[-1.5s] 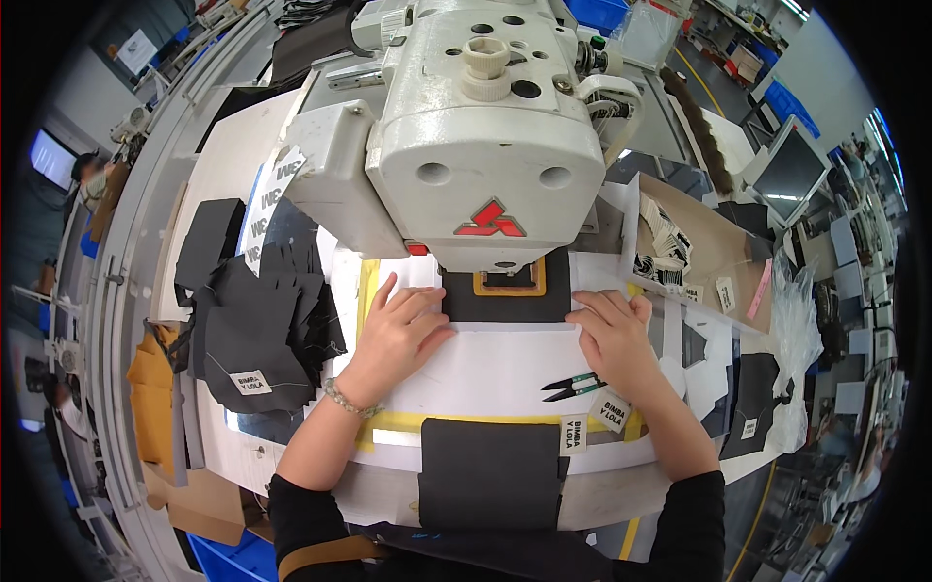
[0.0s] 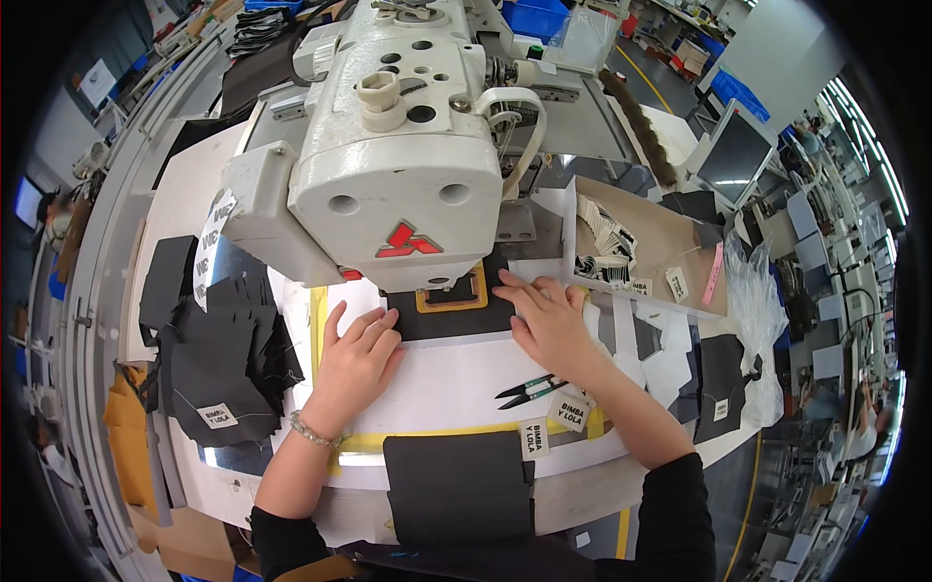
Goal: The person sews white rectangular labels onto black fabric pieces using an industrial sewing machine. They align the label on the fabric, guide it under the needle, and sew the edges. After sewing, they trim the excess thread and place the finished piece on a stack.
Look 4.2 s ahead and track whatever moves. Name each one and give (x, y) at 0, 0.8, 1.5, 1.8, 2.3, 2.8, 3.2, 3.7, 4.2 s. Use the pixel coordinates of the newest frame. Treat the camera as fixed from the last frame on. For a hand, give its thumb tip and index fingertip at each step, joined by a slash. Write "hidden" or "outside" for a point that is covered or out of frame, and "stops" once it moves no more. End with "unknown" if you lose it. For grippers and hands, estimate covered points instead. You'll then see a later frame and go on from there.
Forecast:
white rectangular brand label: (534, 438) (534, 438) (534, 438) (534, 438) (534, 438) (531, 438) (534, 437) (488, 363) (445, 293)
left hand: (395, 351)/(391, 345) (398, 350)/(400, 337) (398, 355)/(404, 332) (397, 355)/(399, 335) (391, 353)/(398, 334) (387, 352)/(397, 331) (420, 381)/(429, 356) (445, 336)/(451, 332) (441, 337)/(443, 308)
right hand: (519, 323)/(505, 295) (520, 322)/(503, 290) (507, 333)/(504, 300) (512, 329)/(507, 298) (512, 329)/(504, 297) (546, 462)/(542, 442) (546, 445)/(540, 441) (477, 334)/(467, 327) (464, 308)/(461, 299)

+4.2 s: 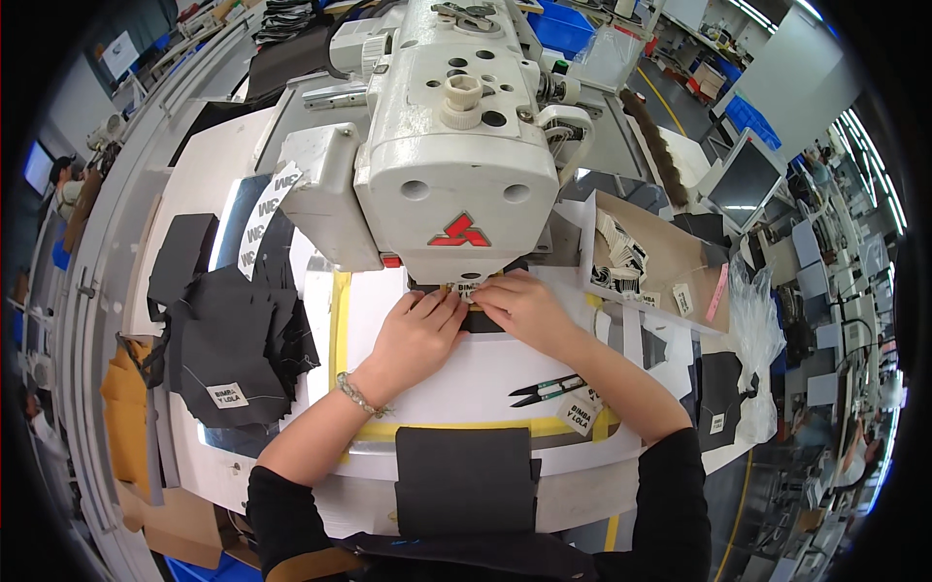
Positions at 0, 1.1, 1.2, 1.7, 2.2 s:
left hand: (458, 334)/(462, 305) (471, 349)/(467, 298) (472, 350)/(467, 297) (462, 346)/(434, 279) (464, 342)/(433, 277)
right hand: (482, 307)/(480, 298) (493, 321)/(487, 293) (492, 321)/(488, 290) (485, 325)/(465, 297) (485, 327)/(462, 300)

